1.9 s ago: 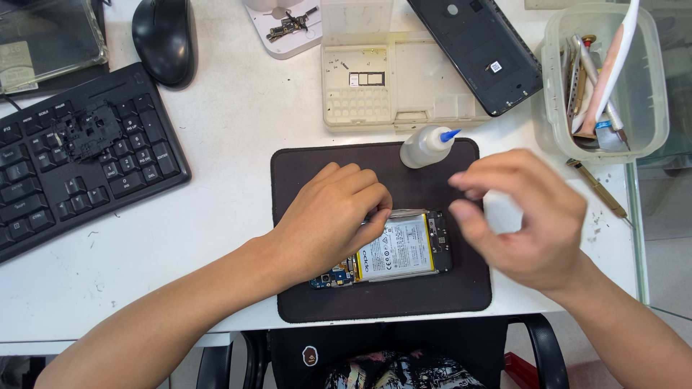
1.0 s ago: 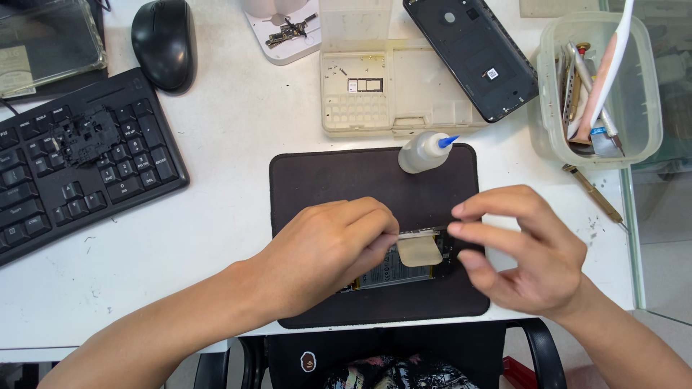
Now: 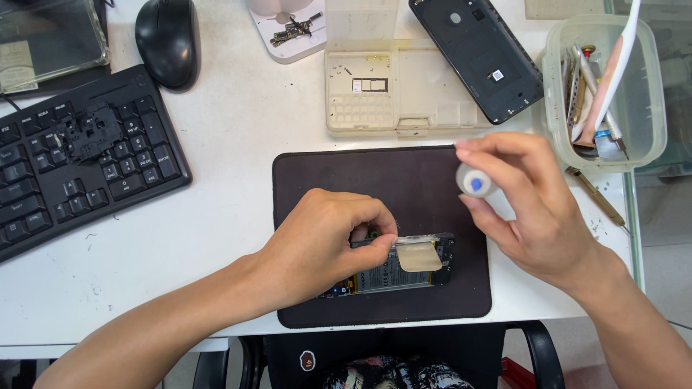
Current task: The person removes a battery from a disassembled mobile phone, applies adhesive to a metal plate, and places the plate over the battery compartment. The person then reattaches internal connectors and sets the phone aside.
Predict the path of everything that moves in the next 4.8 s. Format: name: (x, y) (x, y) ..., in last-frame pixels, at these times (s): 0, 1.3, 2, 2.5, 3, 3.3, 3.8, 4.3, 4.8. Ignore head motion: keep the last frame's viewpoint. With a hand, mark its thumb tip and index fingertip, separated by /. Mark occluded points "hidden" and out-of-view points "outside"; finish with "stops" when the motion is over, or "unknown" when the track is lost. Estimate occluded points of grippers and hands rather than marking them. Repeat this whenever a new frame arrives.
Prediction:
squeeze bottle with blue nozzle: (476, 178) (496, 210) (498, 202) (500, 203) (500, 201) (500, 201) (491, 211) (479, 210) (457, 214)
right hand: (461, 199)/(461, 155) (490, 225)/(460, 200) (485, 227)/(459, 207) (482, 230)/(460, 209) (481, 228)/(459, 207) (483, 226)/(460, 206) (475, 233)/(452, 211) (464, 234)/(440, 214) (450, 235)/(425, 214)

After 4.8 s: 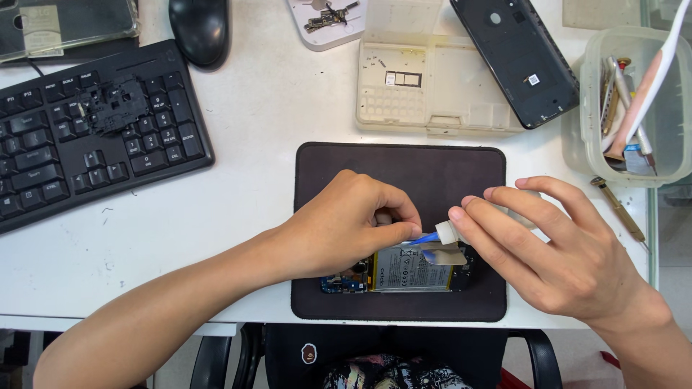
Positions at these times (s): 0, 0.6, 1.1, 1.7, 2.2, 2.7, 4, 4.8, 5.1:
opened phone with battery: (397, 268) (396, 267) (395, 267) (394, 269) (395, 269) (395, 268) (394, 263) (399, 249) (400, 246)
squeeze bottle with blue nozzle: (491, 217) (486, 219) (484, 219) (484, 221) (485, 222) (505, 220) (564, 189) stops
thin metal plate: (443, 255) (443, 249) (443, 248) (443, 248) (444, 249) (439, 245) (435, 238) (428, 217) (427, 213)
left hand: (416, 231)/(416, 231) (413, 226)/(410, 229) (413, 225)/(410, 228) (413, 225)/(410, 230) (413, 225)/(409, 232) (413, 227)/(407, 232) (412, 223)/(408, 226) (389, 293)/(423, 189) (384, 289)/(410, 201)
right hand: (480, 237)/(456, 214) (470, 240)/(448, 217) (470, 247)/(448, 219) (469, 250)/(448, 221) (470, 250)/(449, 221) (483, 235)/(473, 212) (476, 266)/(486, 234) (439, 225)/(437, 210) (438, 216)/(435, 207)

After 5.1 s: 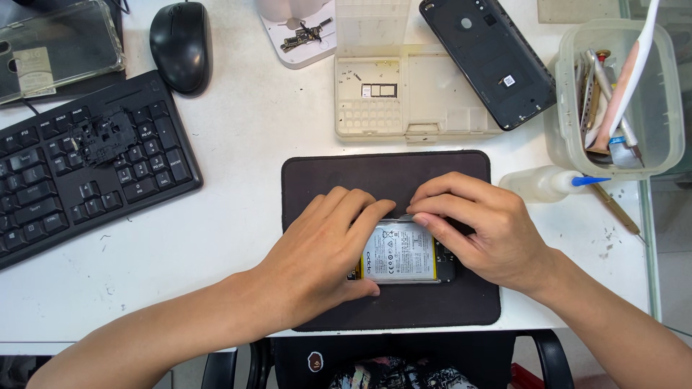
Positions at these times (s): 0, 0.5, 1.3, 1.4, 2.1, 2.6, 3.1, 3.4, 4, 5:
thin metal plate: (408, 218) (407, 212) (408, 210) (408, 211) (402, 228) (391, 227) (384, 227) stops
left hand: (371, 295)/(390, 208) (369, 298)/(385, 210) (368, 297)/(385, 209) (368, 298)/(385, 210) (375, 233)/(367, 223) (375, 227)/(369, 224) stops
right hand: (418, 220)/(415, 212) (416, 213)/(416, 202) (415, 206)/(414, 200) (415, 206)/(414, 198) (419, 237)/(423, 230) (403, 237)/(406, 230) (393, 239)/(396, 231) (393, 239)/(397, 230) stops

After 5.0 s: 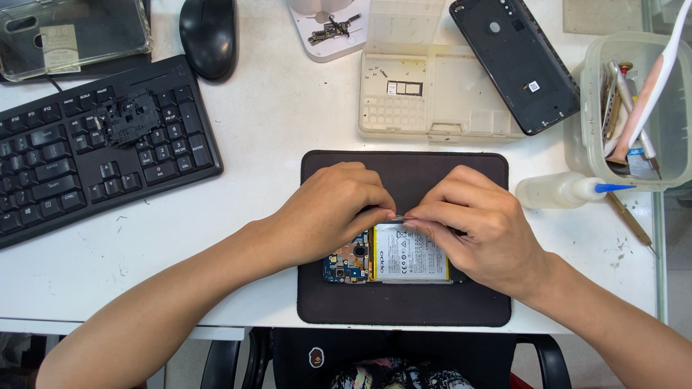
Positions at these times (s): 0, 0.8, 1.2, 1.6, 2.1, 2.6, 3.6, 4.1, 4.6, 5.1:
thin metal plate: (400, 219) (401, 217) (402, 214) (403, 212) (403, 207) (403, 207) (402, 205) stops
left hand: (392, 220)/(388, 216) (357, 296)/(348, 216) (358, 296)/(348, 221) stops
right hand: (410, 230)/(414, 221) (405, 221)/(403, 216) (404, 220)/(402, 214) (402, 217)/(413, 200) (403, 214)/(410, 196) (404, 211)/(411, 192) (403, 212)/(409, 196) (403, 210)/(409, 196) (401, 211)/(408, 196) (400, 215)/(409, 190)

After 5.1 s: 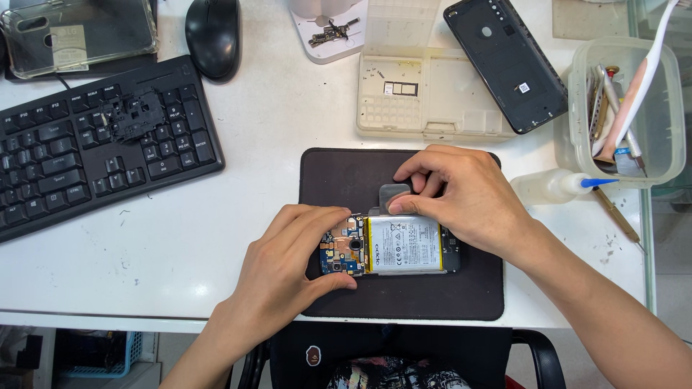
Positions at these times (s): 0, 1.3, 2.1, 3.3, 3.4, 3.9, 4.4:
thin metal plate: (396, 197) (393, 197) (390, 211) (381, 204) stops
left hand: (353, 291)/(343, 218) (352, 292)/(344, 219) (348, 292)/(349, 214) (349, 289)/(354, 214) (350, 285)/(358, 214) (345, 276)/(375, 212) (369, 290)/(375, 213)
right hand: (394, 210)/(403, 187) (396, 212)/(406, 189) (394, 218)/(397, 211) (376, 209)/(398, 186) stops

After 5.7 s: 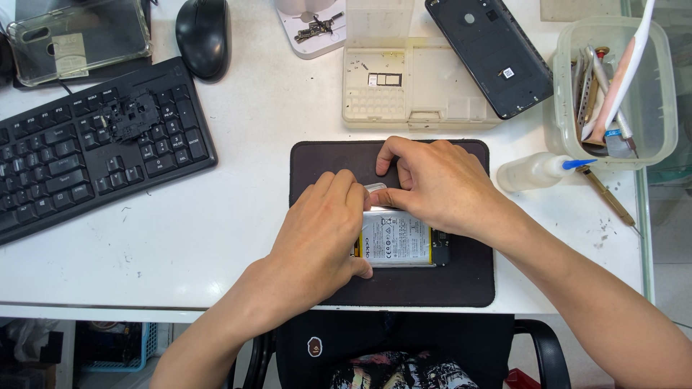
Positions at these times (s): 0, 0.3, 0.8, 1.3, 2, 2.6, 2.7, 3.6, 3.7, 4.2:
thin metal plate: (376, 196) (376, 195) (383, 195) (435, 195) (422, 201) (416, 203) (414, 202) (417, 208) stops
left hand: (364, 278)/(359, 213) (362, 276)/(359, 213) (364, 276)/(369, 202) (393, 258)/(397, 191) (408, 199)/(408, 199) (410, 202)/(407, 201) (411, 202)/(407, 200) (373, 278)/(385, 202) (370, 278)/(386, 208) (372, 274)/(393, 213)
right hand: (372, 202)/(392, 178) (374, 201)/(389, 182) (388, 186)/(399, 188) (449, 202)/(455, 192) (435, 205)/(440, 196) (425, 212)/(429, 201) (421, 212)/(422, 199) (414, 206)/(420, 204) (412, 207)/(422, 204) (410, 213)/(434, 214)

